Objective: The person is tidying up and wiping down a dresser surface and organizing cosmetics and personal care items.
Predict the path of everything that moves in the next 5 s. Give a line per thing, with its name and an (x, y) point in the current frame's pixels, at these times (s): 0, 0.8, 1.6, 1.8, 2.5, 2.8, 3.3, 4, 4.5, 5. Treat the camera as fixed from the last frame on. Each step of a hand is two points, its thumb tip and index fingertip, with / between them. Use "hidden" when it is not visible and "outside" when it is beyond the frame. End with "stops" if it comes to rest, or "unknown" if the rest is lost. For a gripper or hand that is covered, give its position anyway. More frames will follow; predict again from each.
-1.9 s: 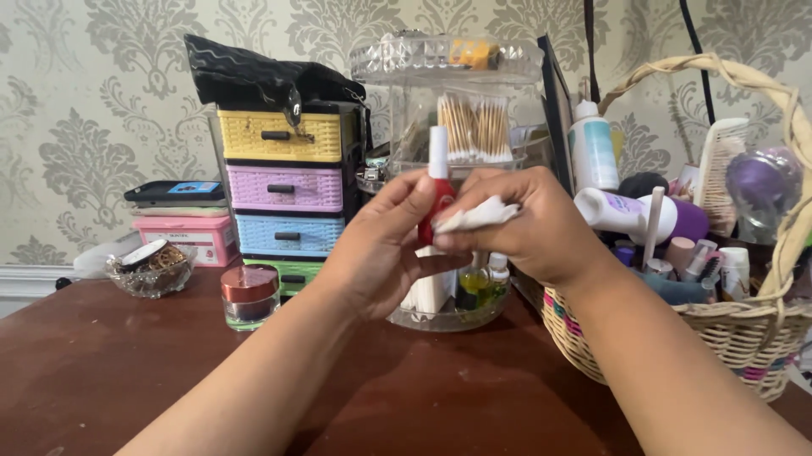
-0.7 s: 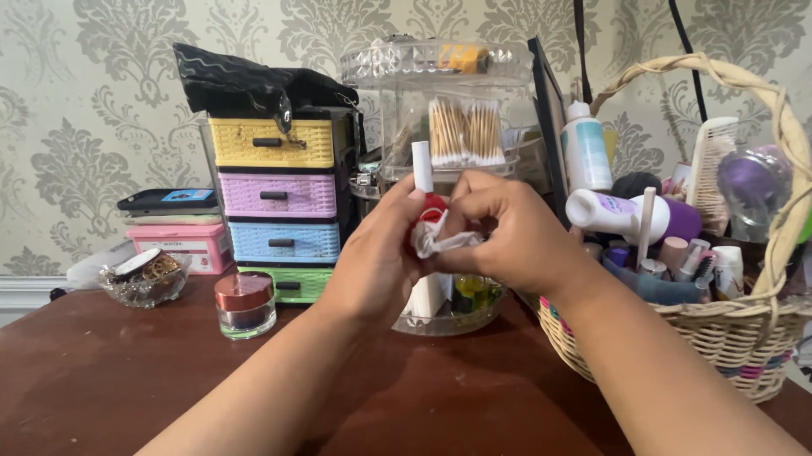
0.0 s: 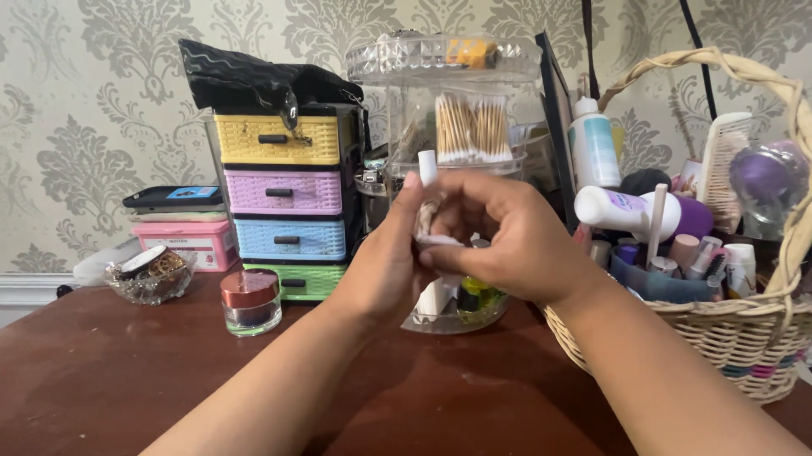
red nail polish bottle with white cap: (429, 190) (454, 259) (449, 287) stops
crumpled white wipe: (436, 237) (493, 216) (455, 249) (499, 203) (493, 205) (491, 205) (407, 156) (458, 152) (483, 150) (495, 163)
clear rotating cosmetics organizer: (444, 171) (444, 171) (444, 171) (444, 171) (444, 171) (443, 171) (431, 164) (428, 180) (421, 171) (419, 178)
left hand: (412, 187)/(455, 189) (473, 238)/(457, 224) (427, 246)/(435, 225) (429, 251)/(436, 229) (424, 237)/(433, 214) (405, 222)/(401, 183) (382, 212)/(382, 158) (379, 220)/(374, 157) (386, 220)/(378, 158) (369, 222)/(368, 160)
right hand: (430, 256)/(423, 226) (472, 196)/(492, 187) (452, 270)/(454, 231) (467, 225)/(478, 211) (518, 238)/(510, 207) (496, 219)/(488, 206) (437, 177)/(417, 153) (421, 163)/(401, 147) (477, 128)/(468, 110) (485, 142)/(486, 135)

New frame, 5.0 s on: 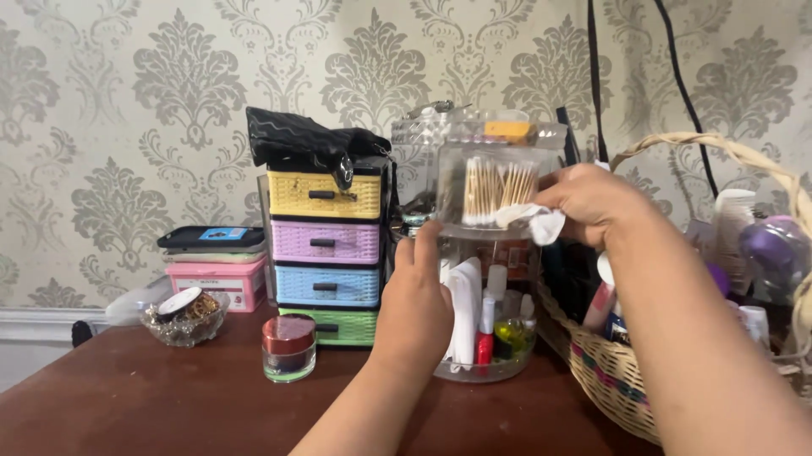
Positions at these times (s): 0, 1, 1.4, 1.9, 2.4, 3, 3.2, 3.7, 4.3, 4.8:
crumpled white wipe: (535, 222) (460, 224) (504, 217) hidden hidden (459, 232) (461, 232) (468, 234) hidden hidden
pack of wooden cotton swabs: (500, 190) (478, 271) (472, 261) (470, 266) stops
left hand: (433, 282)/(434, 224) (451, 284)/(451, 262) (443, 279)/(437, 257) (438, 280)/(436, 262) stops
right hand: (528, 203)/(525, 195) (492, 200)/(475, 197) (498, 204)/(503, 220) (471, 201)/(504, 232) (486, 193)/(506, 226) (497, 192)/(483, 233) (496, 194)/(513, 232) (489, 203)/(481, 233) (484, 201)/(493, 223) (459, 196)/(469, 206)

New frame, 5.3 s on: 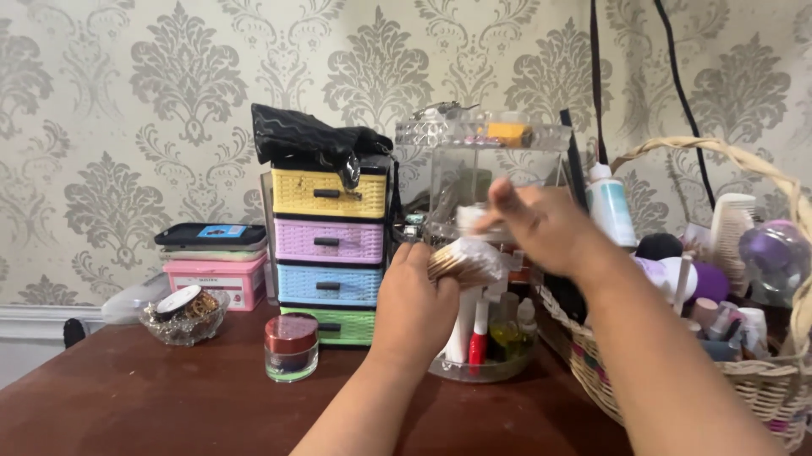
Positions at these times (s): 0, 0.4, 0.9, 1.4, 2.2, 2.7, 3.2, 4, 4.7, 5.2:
crumpled white wipe: (473, 220) (493, 219) (517, 217) hidden hidden hidden (547, 204) (552, 214) (492, 233) (548, 191)
right hand: (496, 191)/(496, 234) (508, 184)/(526, 236) (507, 180)/(531, 235) (493, 185)/(530, 232) (494, 179)/(548, 237) (503, 183)/(540, 234) (556, 185)/(547, 178) (567, 203)/(552, 196) (516, 213)/(495, 213) (560, 191)/(547, 190)

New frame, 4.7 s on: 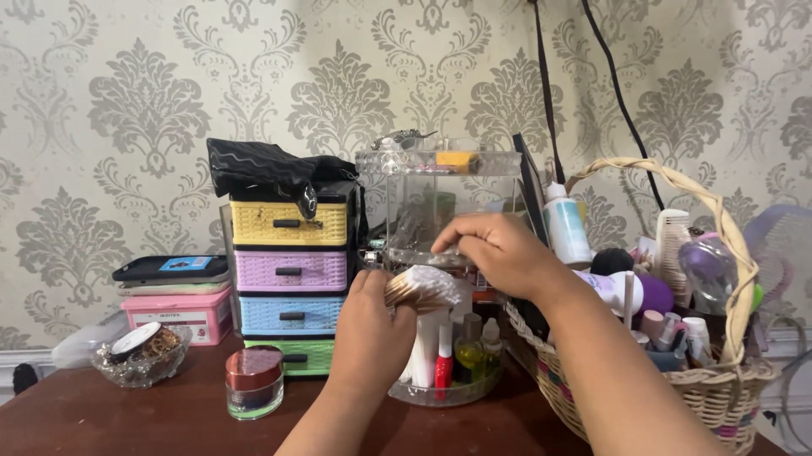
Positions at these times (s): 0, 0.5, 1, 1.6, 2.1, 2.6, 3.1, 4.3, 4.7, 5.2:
crumpled white wipe: (447, 260) (498, 217) (481, 292) (466, 276) (463, 274) (453, 270) (469, 276) (452, 270) (472, 270) (503, 256)
right hand: (468, 240)/(449, 241) (509, 217)/(498, 216) (489, 286)/(478, 273) (482, 267)/(476, 261) (472, 269)/(473, 261) (464, 270)/(463, 262) (474, 266)/(469, 261) (483, 272)/(476, 260) (495, 267)/(488, 258) (506, 276)/(497, 250)

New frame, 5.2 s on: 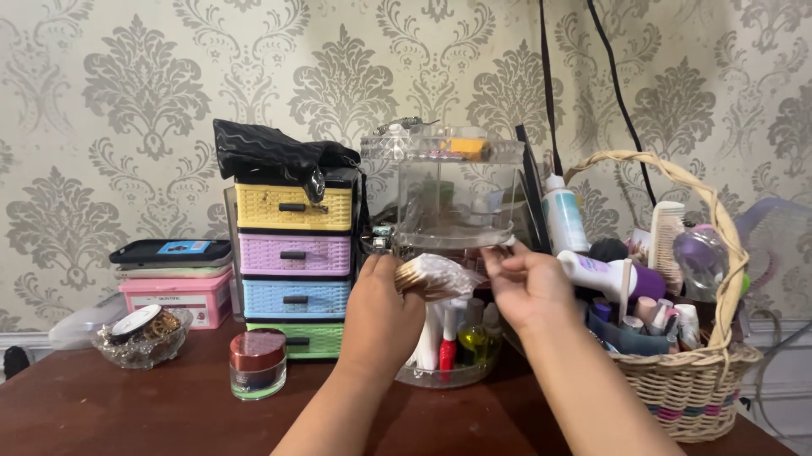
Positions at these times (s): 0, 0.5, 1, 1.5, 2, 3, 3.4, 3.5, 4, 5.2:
crumpled white wipe: (502, 246) (477, 251) (464, 253) (455, 253) (458, 254) (463, 257) (479, 264) (489, 249) (424, 237) (487, 234)
right hand: (505, 265)/(496, 240) (496, 269)/(478, 240) (503, 265)/(481, 245) (495, 274)/(470, 242) (496, 279)/(471, 243) (482, 257)/(473, 251) (494, 258)/(491, 250) (495, 244)/(497, 234) (453, 236)/(432, 227) (492, 234)/(472, 230)

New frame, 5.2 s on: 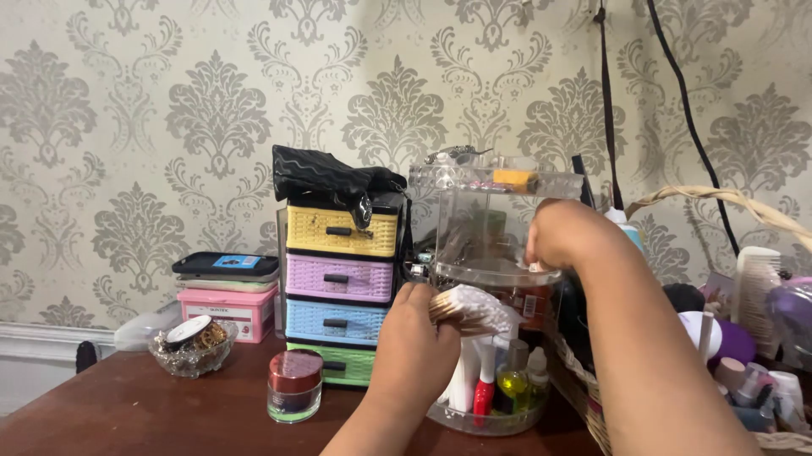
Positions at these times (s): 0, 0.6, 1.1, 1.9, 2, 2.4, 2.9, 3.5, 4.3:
crumpled white wipe: (537, 267) (480, 264) (484, 262) (530, 267) (519, 264) (520, 265) (510, 267) (529, 265) (470, 264)
right hand: (542, 268)/(519, 262) (500, 267)/(478, 259) (507, 256)/(485, 258) (527, 266)/(508, 265) (521, 264)/(503, 263) (517, 259)/(501, 265) (517, 256)/(496, 265) (526, 254)/(513, 265) (495, 271)/(472, 261)

